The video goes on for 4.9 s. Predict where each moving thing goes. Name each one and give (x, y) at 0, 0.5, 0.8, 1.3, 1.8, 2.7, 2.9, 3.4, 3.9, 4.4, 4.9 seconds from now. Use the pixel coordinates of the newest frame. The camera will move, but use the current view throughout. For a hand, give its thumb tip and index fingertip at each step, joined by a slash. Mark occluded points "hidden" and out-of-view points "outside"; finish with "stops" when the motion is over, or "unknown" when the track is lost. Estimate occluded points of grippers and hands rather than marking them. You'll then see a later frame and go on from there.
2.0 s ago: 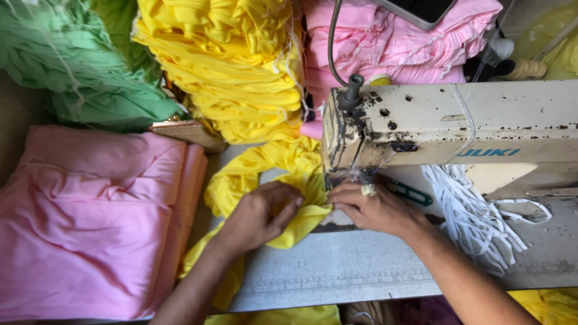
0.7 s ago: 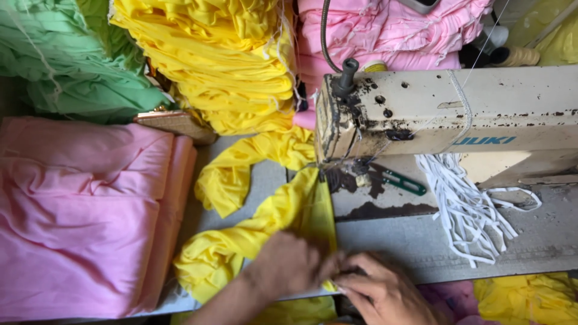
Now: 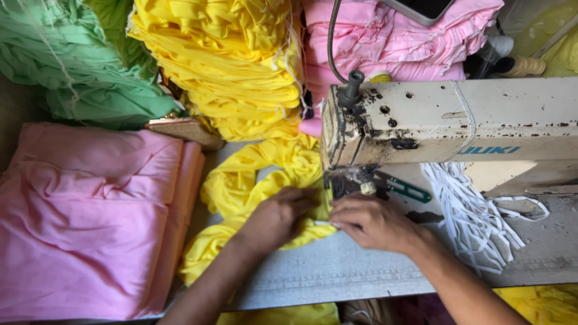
yellow fabric garment: (248, 221) (274, 247) (256, 246) (244, 225) (257, 229) (233, 199) (243, 194) (247, 198) stops
left hand: (306, 216)/(319, 205) (342, 308)/(330, 313) (323, 252)/(339, 233) (320, 208)/(331, 200) (330, 250)/(311, 258) (298, 185)/(308, 179) (284, 219)/(293, 206) (315, 313)/(308, 306) outside/(307, 321) outside outside
right hand: (335, 223)/(326, 223) (345, 316)/(349, 312) (341, 311)/(336, 301) (340, 251)/(329, 247) (332, 279)/(326, 271) (308, 236)/(300, 207) (324, 320)/(311, 282) (322, 317)/(314, 300) outside/(303, 305) (337, 297)/(336, 289) outside

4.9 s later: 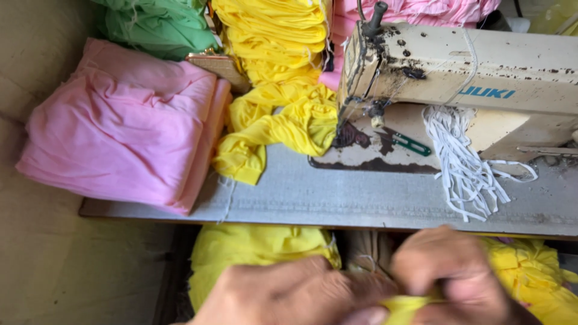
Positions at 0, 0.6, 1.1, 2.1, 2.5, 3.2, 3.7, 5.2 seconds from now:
yellow fabric garment: (402, 309) (337, 197) (333, 183) (335, 166) (335, 166) (335, 166) (335, 166) (336, 154)
white elastic strip: hidden hidden hidden (310, 183) (323, 175) (338, 225) (338, 203) (338, 163)
left hand: (382, 308)/(376, 282) (325, 138)/(328, 133) (322, 121)/(327, 118) (230, 175)/(235, 166) (233, 174)/(239, 169) (333, 194)/(336, 178) (336, 156)/(341, 153) (326, 142)/(332, 140)
right hand: (396, 311)/(415, 299) (355, 139)/(362, 140) (434, 129)/(443, 132) (385, 197)/(379, 189) (415, 180)/(411, 170) (334, 201)/(337, 197) (346, 162)/(344, 161) (358, 141)/(345, 136)

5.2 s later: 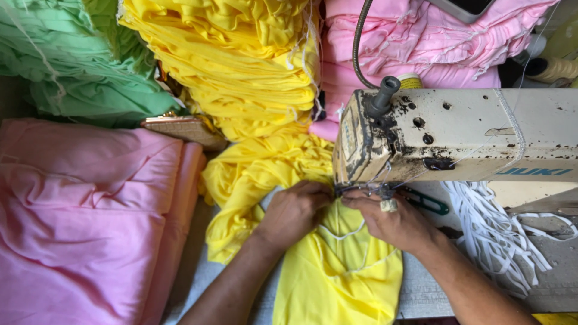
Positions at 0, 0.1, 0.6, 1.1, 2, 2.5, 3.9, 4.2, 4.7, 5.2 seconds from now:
yellow fabric garment: (341, 266) (341, 266) (354, 284) (362, 290) (313, 269) (313, 288) (281, 267) (264, 275) (282, 287) (300, 255)
white elastic strip: (341, 237) (340, 236) (365, 223) (365, 221) (365, 202) hidden hidden (340, 302) (331, 241) (342, 248)
green thread snips: (424, 200) (424, 200) (424, 200) (424, 200) (413, 201) (405, 201) (435, 205) stops
left hand: (325, 208)/(331, 204) (325, 207)/(331, 203) (343, 222)/(350, 196) (366, 226)/(352, 190) (343, 219)/(355, 215) (330, 235)/(339, 218) outside/(352, 316) (339, 271)/(351, 250) (326, 222)/(333, 210) (343, 311)/(342, 295)
right hand: (363, 209)/(347, 204) (364, 209)/(347, 205) (462, 212)/(471, 202) unknown

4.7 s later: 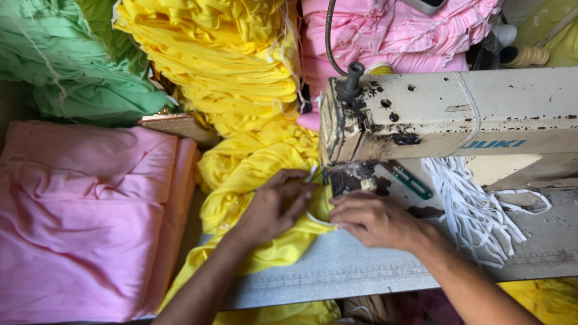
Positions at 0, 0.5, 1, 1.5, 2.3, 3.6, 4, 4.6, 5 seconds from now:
yellow fabric garment: (266, 251) (276, 215) (273, 243) (274, 248) (269, 239) (274, 250) (255, 238) (237, 221) (236, 234)
white elastic strip: (316, 219) (327, 226) (337, 232) hidden hidden hidden (319, 276) (313, 215) (321, 205)
left hand: (310, 201)/(317, 191) (321, 268)/(321, 258) (344, 290)/(336, 283) (344, 305)/(332, 299) (310, 205)/(319, 197) (353, 320)/(349, 298) (319, 245)/(340, 229) (302, 208)/(313, 203) (321, 240)/(297, 255)
right hand: (337, 221)/(329, 222) (330, 249)/(327, 222) (354, 294)/(354, 299) (354, 295)/(341, 286) (334, 221)/(328, 223) (355, 291)/(343, 280) (341, 298)/(335, 295) (334, 216)/(325, 216) (322, 289)/(333, 279)

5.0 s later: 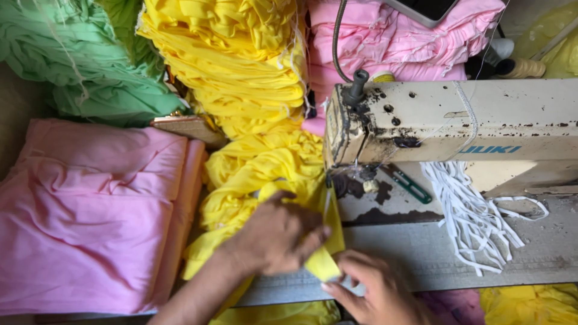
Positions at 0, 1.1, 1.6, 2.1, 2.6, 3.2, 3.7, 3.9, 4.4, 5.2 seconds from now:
yellow fabric garment: (244, 230) (259, 230) (259, 206) (261, 246) (260, 236) (269, 207) (255, 198) stops
yellow fabric garment: hidden hidden hidden hidden hidden hidden hidden (309, 314) (287, 322) (329, 307)
left hand: (327, 234)/(303, 250) (324, 238)/(342, 224) (297, 223)/(306, 216) (335, 249)/(327, 246) (317, 252)/(345, 236) (314, 186)/(318, 178) outside outside/(308, 322) outside (327, 264)/(334, 253)
right hand: (326, 285)/(336, 276) (345, 280)/(337, 275) (339, 213)/(329, 204) (352, 324)/(345, 319) (352, 313)/(342, 304) (328, 224)/(312, 217) outside/(339, 324) (323, 312)/(320, 301) outside/(329, 298) (368, 247)/(372, 243)

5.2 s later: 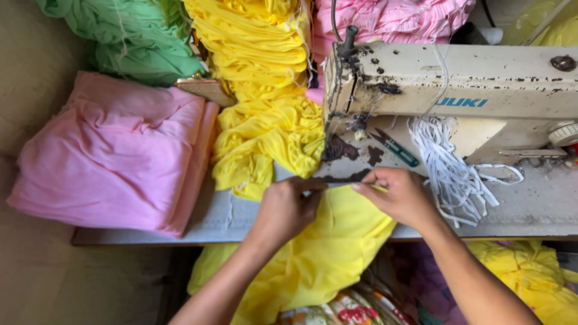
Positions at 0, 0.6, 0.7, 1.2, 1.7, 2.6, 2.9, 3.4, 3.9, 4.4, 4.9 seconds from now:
yellow fabric garment: (321, 244) (332, 209) (331, 206) (331, 210) (331, 210) (331, 210) (331, 210) (331, 210) (331, 210) (335, 207) (328, 204)
white elastic strip: hidden hidden hidden (356, 174) (317, 207) (318, 246) (318, 240) (319, 224) (334, 195) (328, 192) (326, 168)
left hand: (318, 194)/(325, 186) (316, 136)/(317, 133) (313, 133)/(315, 130) (323, 158)/(333, 145) (255, 222)/(266, 224) (310, 210)/(312, 192) (320, 206)/(325, 194) (322, 184)/(325, 179) (326, 157)/(325, 157) (324, 161)/(325, 154) (311, 155)/(321, 152)
right hand: (355, 187)/(359, 186) (353, 129)/(364, 130) (373, 124)/(381, 124) (363, 176)/(362, 179) (380, 205)/(373, 202) (337, 212)/(331, 208) (322, 219)/(326, 211) (328, 187)/(327, 183) (333, 166)/(333, 166) (332, 167)/(330, 163) (348, 161)/(333, 159)

